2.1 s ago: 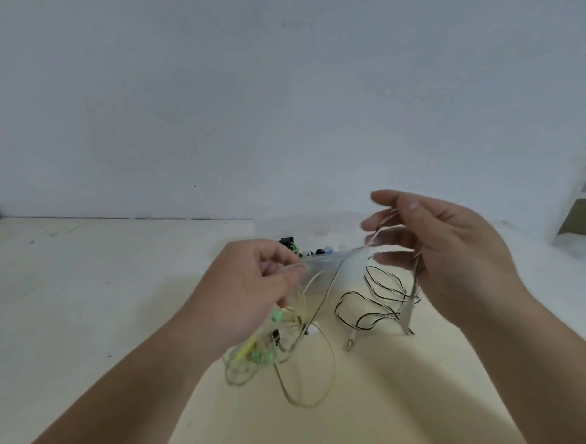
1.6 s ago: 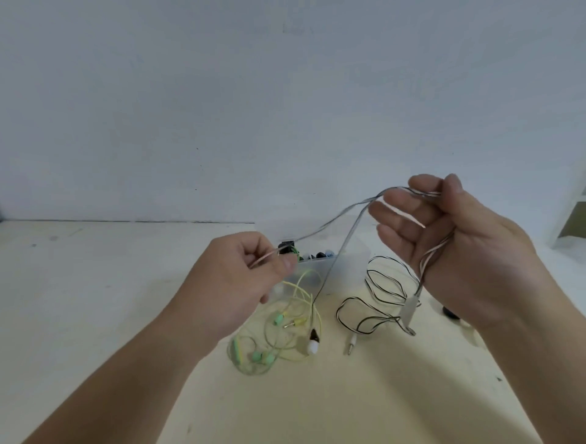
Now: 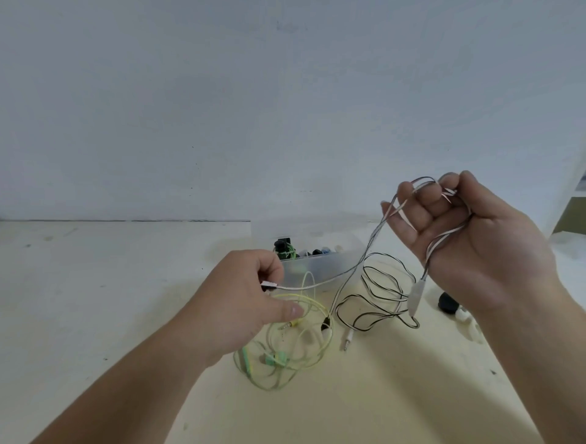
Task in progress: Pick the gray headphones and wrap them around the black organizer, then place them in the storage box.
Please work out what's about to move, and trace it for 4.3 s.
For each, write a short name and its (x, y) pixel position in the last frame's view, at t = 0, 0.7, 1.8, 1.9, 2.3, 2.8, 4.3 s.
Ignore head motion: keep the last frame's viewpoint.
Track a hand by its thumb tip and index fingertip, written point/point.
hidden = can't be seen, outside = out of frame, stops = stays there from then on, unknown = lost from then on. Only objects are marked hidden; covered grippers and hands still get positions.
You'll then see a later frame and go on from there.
gray and black wired earphones: (389, 261) (380, 270) (393, 265) (392, 264) (385, 260) (389, 256) (403, 298)
yellow-green wired earphones: (282, 341) (310, 362) (294, 338) (293, 341) (289, 343) (309, 356) (259, 372)
left hand: (302, 311)/(268, 292) (356, 331)/(316, 323) (299, 281)/(293, 288) (303, 280)/(303, 293) (308, 266)/(330, 279) (329, 305)/(338, 316) (312, 295)/(314, 301)
right hand: (452, 171)/(452, 186) (406, 188)/(378, 191) (454, 175)/(473, 186) (456, 173)/(474, 185) (457, 165)/(469, 177) (459, 165)/(464, 176) (458, 264)/(485, 279)

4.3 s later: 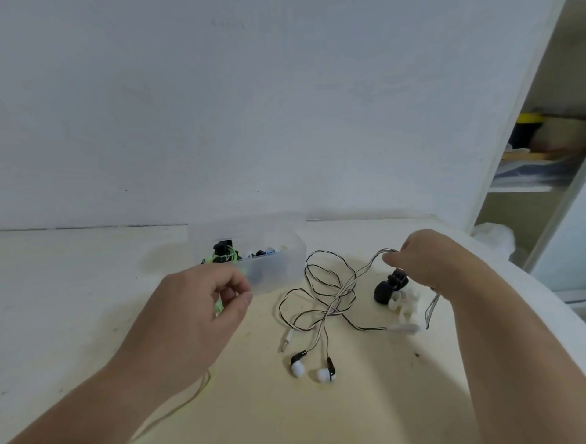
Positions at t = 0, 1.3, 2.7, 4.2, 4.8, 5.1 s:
gray and black wired earphones: (343, 293) (337, 303) (293, 319) (306, 318) (312, 312) (315, 283)
black cable organizer: (390, 286) (377, 282) (247, 281) (261, 295) (261, 302) (244, 290)
left hand: (248, 297)/(247, 303) (240, 292)/(238, 302) (240, 281)/(255, 270) (243, 273)/(264, 266) (275, 316)/(277, 267) (253, 303)/(262, 258)
right hand: (390, 257)/(412, 269) (401, 277)/(384, 277) (270, 285)/(286, 299) (276, 268)/(276, 275) (284, 256)/(280, 260) (340, 212)/(334, 212)

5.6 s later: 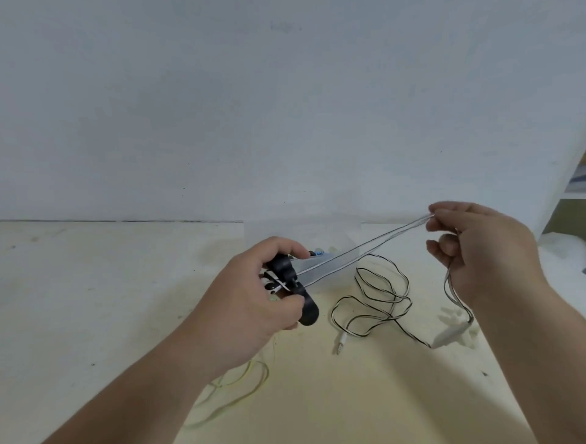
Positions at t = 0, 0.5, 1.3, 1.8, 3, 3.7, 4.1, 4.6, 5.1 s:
gray and black wired earphones: (375, 284) (377, 292) (358, 310) (357, 305) (367, 296) (364, 291) (370, 292) (355, 291) (363, 297)
black cable organizer: (293, 286) (295, 282) (309, 299) (307, 289) (310, 285) (303, 275) (299, 260) (282, 270) (300, 286)
left hand: (303, 302)/(317, 261) (310, 298)/(316, 254) (315, 311)/(333, 266) (327, 302)/(309, 235) (316, 293)/(307, 245) (317, 284)/(322, 243) (304, 280)/(308, 220) (283, 246)/(295, 226) (299, 274)/(317, 252)
right hand: (435, 215)/(427, 207) (428, 249)/(410, 244) (327, 273)/(343, 295) (318, 278)/(315, 302) (349, 242)/(348, 268) (359, 239)/(349, 250) (360, 242)/(367, 255) (340, 262)/(357, 286) (356, 251)/(362, 264)

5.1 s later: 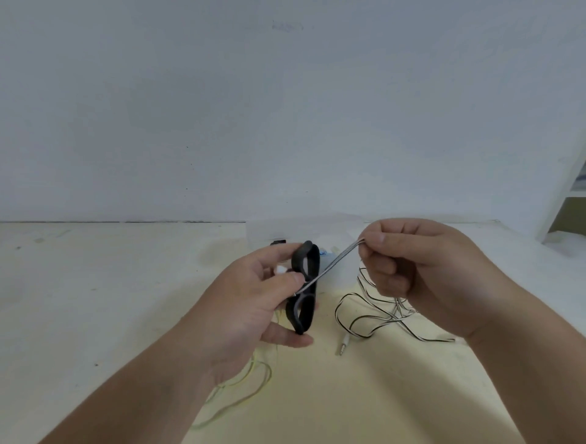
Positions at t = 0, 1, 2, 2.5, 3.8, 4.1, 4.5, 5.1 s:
gray and black wired earphones: (366, 298) (313, 295) (317, 293) (361, 302) (320, 275) (303, 293) (342, 297) (309, 259)
black cable organizer: (303, 287) (298, 265) (298, 277) (322, 300) (315, 267) (284, 260) (322, 301) (301, 254)
left hand: (302, 275)/(320, 252) (287, 255)/(301, 251) (293, 274)/(301, 261) (319, 295)/(327, 283) (315, 269)/(314, 254) (275, 254)/(282, 249) (317, 293)/(331, 285) (291, 251)/(301, 240)
right hand: (360, 251)/(366, 264) (309, 299)/(312, 337) (317, 301)/(312, 329) (356, 235)/(354, 254) (317, 288)/(323, 321) (308, 318)/(307, 348) (346, 256)/(350, 277) (321, 279)/(326, 313)

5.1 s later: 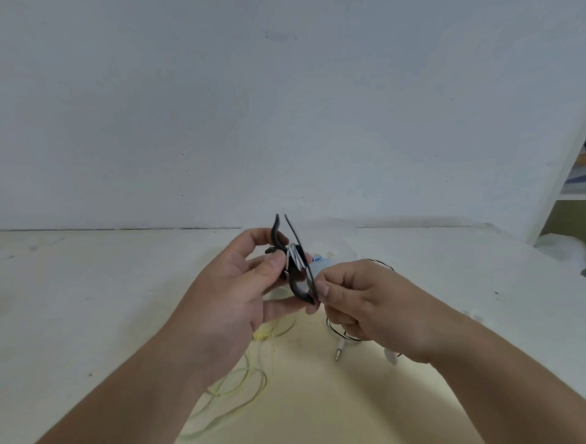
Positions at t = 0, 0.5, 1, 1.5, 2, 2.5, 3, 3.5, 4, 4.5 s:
gray and black wired earphones: (302, 265) (308, 285) (319, 298) (316, 282) (287, 258) (287, 262) (308, 278) (329, 293) (336, 295) (296, 261)
black cable organizer: (294, 260) (299, 282) (309, 302) (313, 280) (284, 256) (283, 258) (297, 278) (314, 301) (327, 303) (294, 270)
left hand: (284, 258)/(294, 246) (292, 278)/(304, 269) (305, 295)/(320, 282) (311, 274)/(316, 265) (273, 253)/(285, 243) (269, 252)/(279, 247) (295, 276)/(302, 264) (311, 294)/(322, 284) (328, 295)/(338, 281) (283, 264)/(292, 260)
right hand: (314, 284)/(320, 318) (320, 280)/(327, 300) (332, 266)/(345, 280) (324, 271)/(328, 307) (309, 290)/(301, 326) (306, 322)/(315, 324) (332, 264)/(337, 285) (344, 250)/(347, 264) (339, 258)/(331, 280) (307, 313)/(304, 342)

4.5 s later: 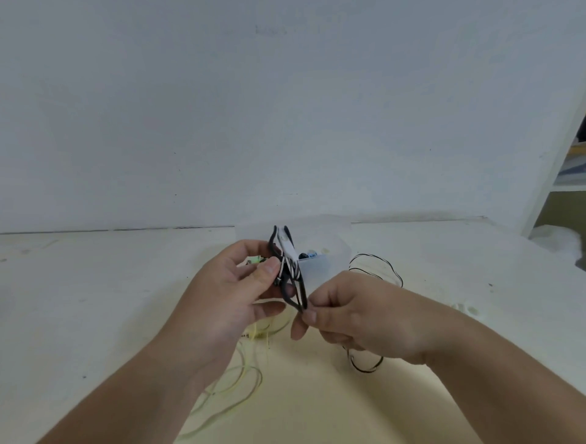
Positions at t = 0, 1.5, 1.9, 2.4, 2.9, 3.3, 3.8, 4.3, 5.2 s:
gray and black wired earphones: (289, 258) (327, 310) (331, 309) (274, 246) (292, 275) (323, 298) (325, 308) (331, 313) (268, 252)
black cable organizer: (287, 267) (321, 320) (325, 317) (273, 252) (285, 279) (315, 303) (320, 316) (327, 323) (266, 256)
left hand: (276, 261)/(285, 257) (314, 308)/(317, 301) (316, 308)/(320, 300) (264, 249)/(274, 240) (282, 273)/(288, 264) (309, 294)/(319, 285) (315, 302)/(313, 298) (320, 309)/(326, 303) (255, 251)/(260, 251)
right hand: (301, 310)/(299, 338) (325, 261)/(335, 282) (321, 296)/(328, 311) (295, 289)/(298, 323) (316, 280)/(321, 299) (329, 239)/(332, 268) (322, 259)/(336, 285) (322, 271)/(347, 288) (296, 309)/(297, 337)

